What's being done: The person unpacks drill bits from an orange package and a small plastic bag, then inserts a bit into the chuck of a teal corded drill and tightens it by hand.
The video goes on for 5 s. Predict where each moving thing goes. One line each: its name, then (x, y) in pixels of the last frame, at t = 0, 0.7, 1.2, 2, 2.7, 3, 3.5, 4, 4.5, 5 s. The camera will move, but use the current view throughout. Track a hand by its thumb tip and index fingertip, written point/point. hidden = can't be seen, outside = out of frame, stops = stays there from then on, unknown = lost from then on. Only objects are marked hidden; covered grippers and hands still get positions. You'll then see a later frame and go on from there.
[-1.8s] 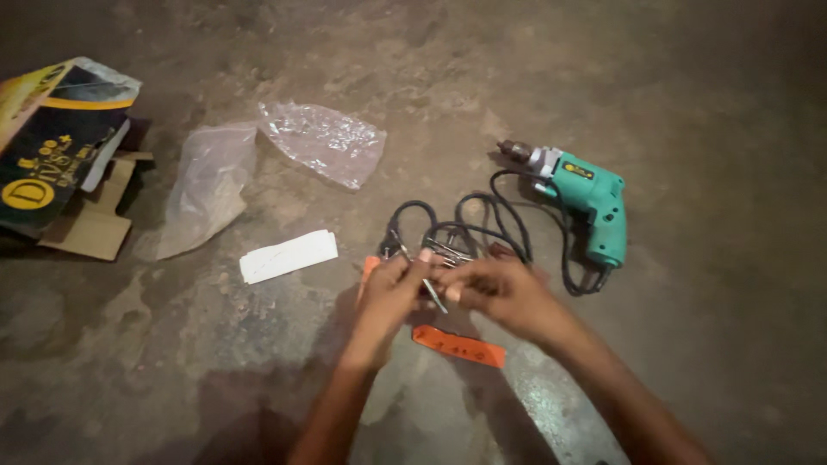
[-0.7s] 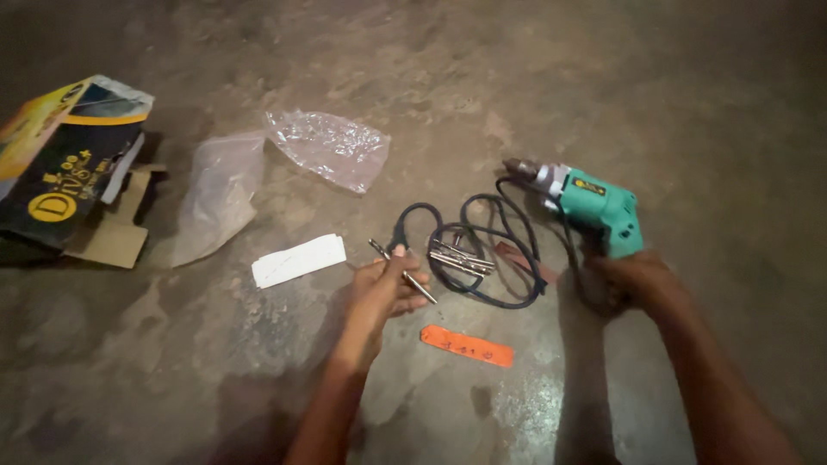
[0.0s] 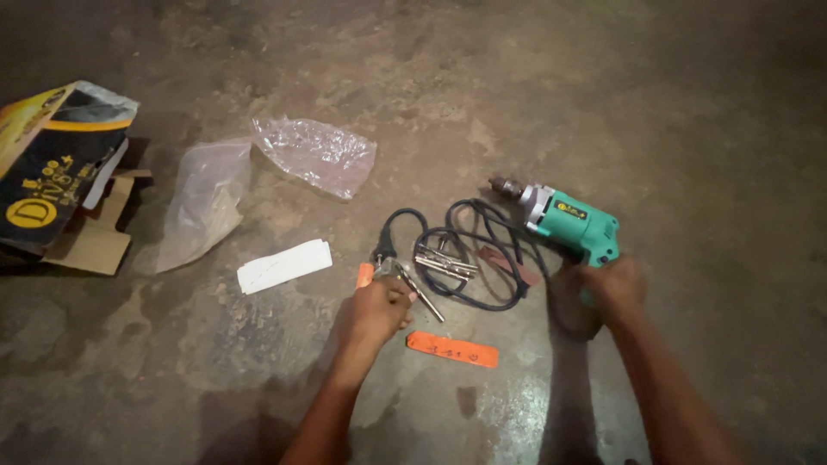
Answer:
teal corded drill: (570, 220) (406, 257) (402, 284) (465, 213) (477, 200) (426, 239) (384, 284) (339, 330) (328, 334) (323, 339)
cloudy plastic bag: (204, 203) (204, 203) (204, 203) (205, 189) (339, 284) (346, 316) (359, 325) (271, 380) stops
left hand: (414, 294)/(409, 296) (424, 271)/(407, 213) (399, 251)/(424, 244) (263, 218)/(210, 184) (356, 372)/(359, 330) (376, 386)/(364, 334) (364, 337)/(367, 318) (355, 322)/(361, 304) (341, 328)/(346, 312) (344, 329)/(339, 314)
right hand: (577, 272)/(599, 274) (450, 345)/(431, 344) (470, 335)/(483, 308) (437, 306)/(469, 253) (447, 290)/(460, 249) (412, 304)/(426, 250) (409, 352)/(420, 282) (384, 391)/(391, 302) (368, 396)/(371, 316) (364, 397)/(366, 323)

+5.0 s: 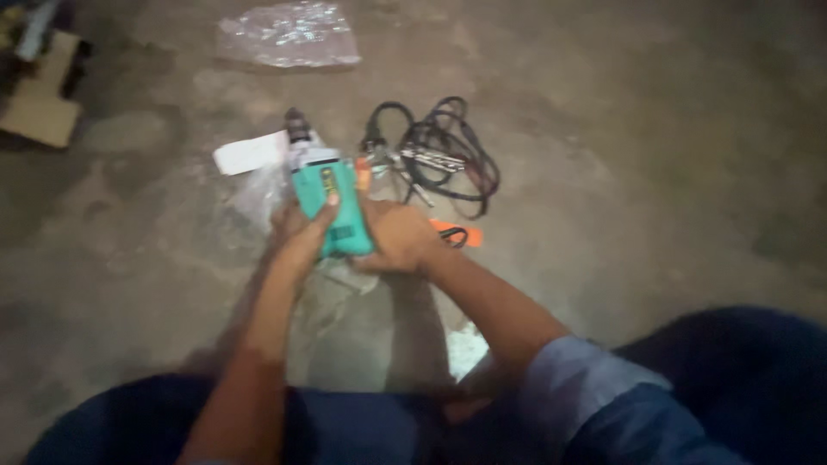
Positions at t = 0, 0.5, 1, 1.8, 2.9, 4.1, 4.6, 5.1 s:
teal corded drill: (327, 194) (338, 191) (333, 193) (315, 153) (296, 163) (310, 180) stops
left hand: (334, 201)/(322, 195) (350, 194)/(294, 163) (315, 146)/(305, 155) (306, 114)/(291, 102) (268, 124)/(268, 125) (284, 121)/(284, 116) (296, 150)/(289, 131) (292, 152)/(279, 121)
right hand: (356, 262)/(355, 197) (347, 258)/(363, 188) (345, 252)/(360, 182) (334, 219)/(346, 128) (298, 326)/(277, 276) (396, 138)/(391, 132) (438, 130)/(440, 142) (445, 136)/(449, 132)

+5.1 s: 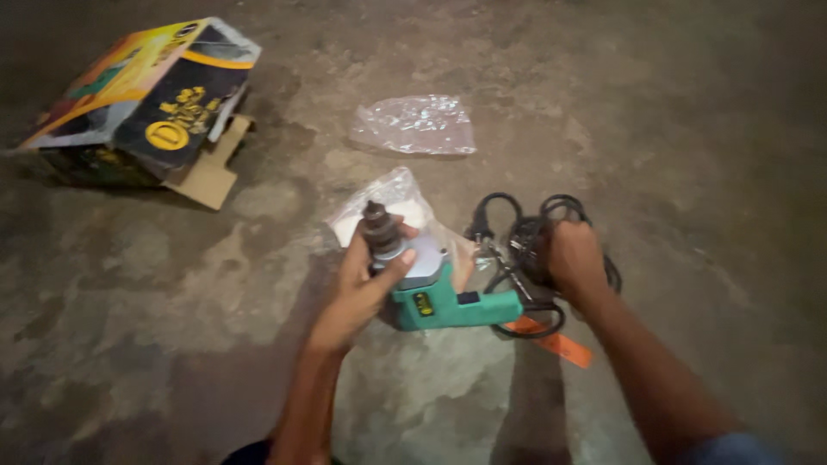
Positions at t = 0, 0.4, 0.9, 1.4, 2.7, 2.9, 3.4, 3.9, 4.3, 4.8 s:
teal corded drill: (420, 287) (419, 299) (411, 302) (413, 313) (409, 319) (416, 314) (410, 324) (399, 340) (392, 346) (408, 334)
black chuck key: hidden hidden (429, 242) (393, 247) hidden hidden (392, 259) (391, 277) (400, 285) (409, 293)
left hand: (410, 256)/(401, 222) (414, 262)/(392, 210) (408, 260)/(390, 214) (395, 250)/(383, 204) (403, 265)/(383, 210) (403, 266)/(380, 212) (400, 273)/(379, 222) (404, 304)/(387, 224) (405, 308)/(379, 232) (413, 308)/(369, 237)
right hand: (550, 236)/(554, 232) (533, 242)/(545, 238) (445, 254)/(439, 244) (389, 258)/(394, 247) (381, 265)/(371, 244) (400, 274)/(372, 251) (384, 271)/(419, 243) (361, 275)/(389, 268) (379, 311)/(368, 275) (407, 309)/(427, 304)

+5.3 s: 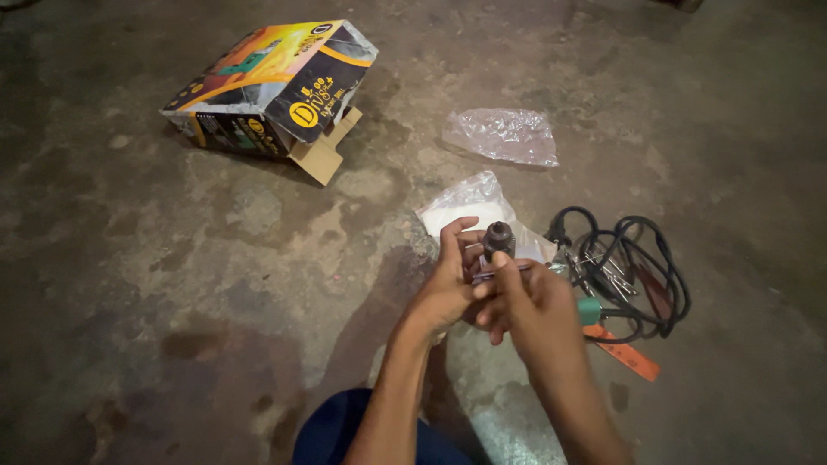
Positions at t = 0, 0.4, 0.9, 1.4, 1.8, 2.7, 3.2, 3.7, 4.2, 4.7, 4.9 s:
teal corded drill: (498, 305) (488, 309) (488, 304) (493, 311) (484, 278) (516, 258) (484, 251) (478, 277) (495, 301) (511, 297) (510, 296)
black chuck key: (498, 273) (500, 268) (503, 263) (516, 247) (507, 247) (487, 247) hidden hidden hidden (538, 227) (525, 235)
left hand: (501, 280)/(475, 220) (494, 280)/(470, 219) (488, 286)/(469, 217) (485, 274)/(470, 224) (488, 276)/(470, 226) (490, 282)/(471, 227) (484, 275)/(469, 228) (495, 274)/(480, 229) (499, 265)/(483, 240) (503, 254)/(483, 222) (491, 243)/(482, 224)
right hand: (499, 257)/(488, 280) (486, 263)/(512, 268) (529, 259)/(482, 286) (499, 251)/(496, 263) (508, 270)/(512, 234) (505, 235)/(490, 251) (482, 250)/(503, 266) (498, 275)/(506, 258) (506, 286)/(502, 242) (547, 239)/(534, 224) (534, 246)/(520, 234)

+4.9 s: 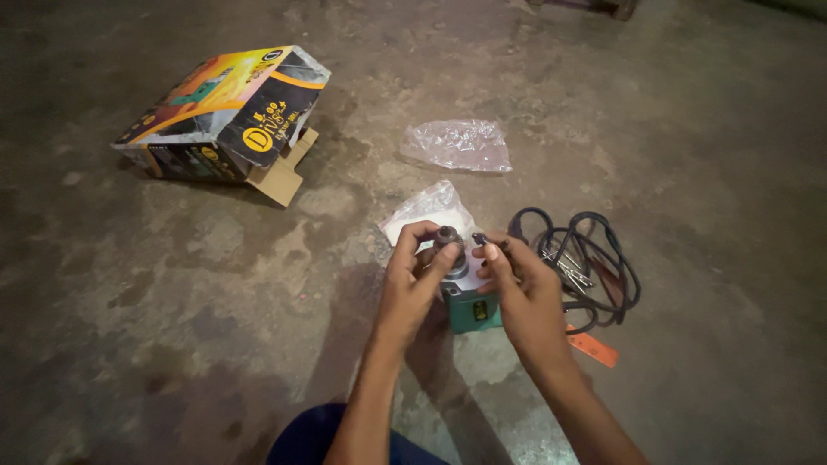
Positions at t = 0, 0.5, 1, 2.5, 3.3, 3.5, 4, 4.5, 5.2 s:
left hand: (451, 251)/(443, 233) (448, 252)/(462, 236) (448, 245)/(454, 232) (453, 249)/(466, 232) (452, 248)/(464, 230) (449, 247)/(462, 230) (448, 251)/(461, 238) stops
right hand: (491, 250)/(478, 240) (490, 245)/(477, 236) (478, 254)/(469, 249) (505, 243)/(493, 247) (498, 249)/(484, 277) (482, 264)/(487, 247) (500, 272)/(480, 238) (485, 252)/(481, 268) (484, 254)/(484, 251)

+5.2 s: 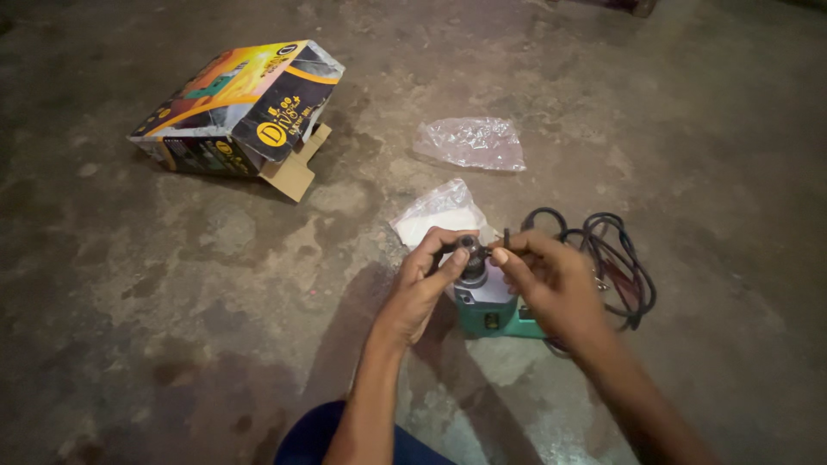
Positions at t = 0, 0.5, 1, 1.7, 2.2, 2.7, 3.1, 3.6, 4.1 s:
black chuck key: (499, 248) (524, 248) (512, 247) (508, 250) (514, 247) (493, 251) (504, 248) (516, 244) (529, 240)
right hand: (499, 253)/(499, 249) (533, 254)/(527, 243) (522, 257)/(516, 244) (518, 258)/(511, 247) (515, 258)/(508, 248) (467, 275)/(492, 246) (461, 282)/(480, 239) (460, 286)/(488, 237) (481, 269)/(531, 225)

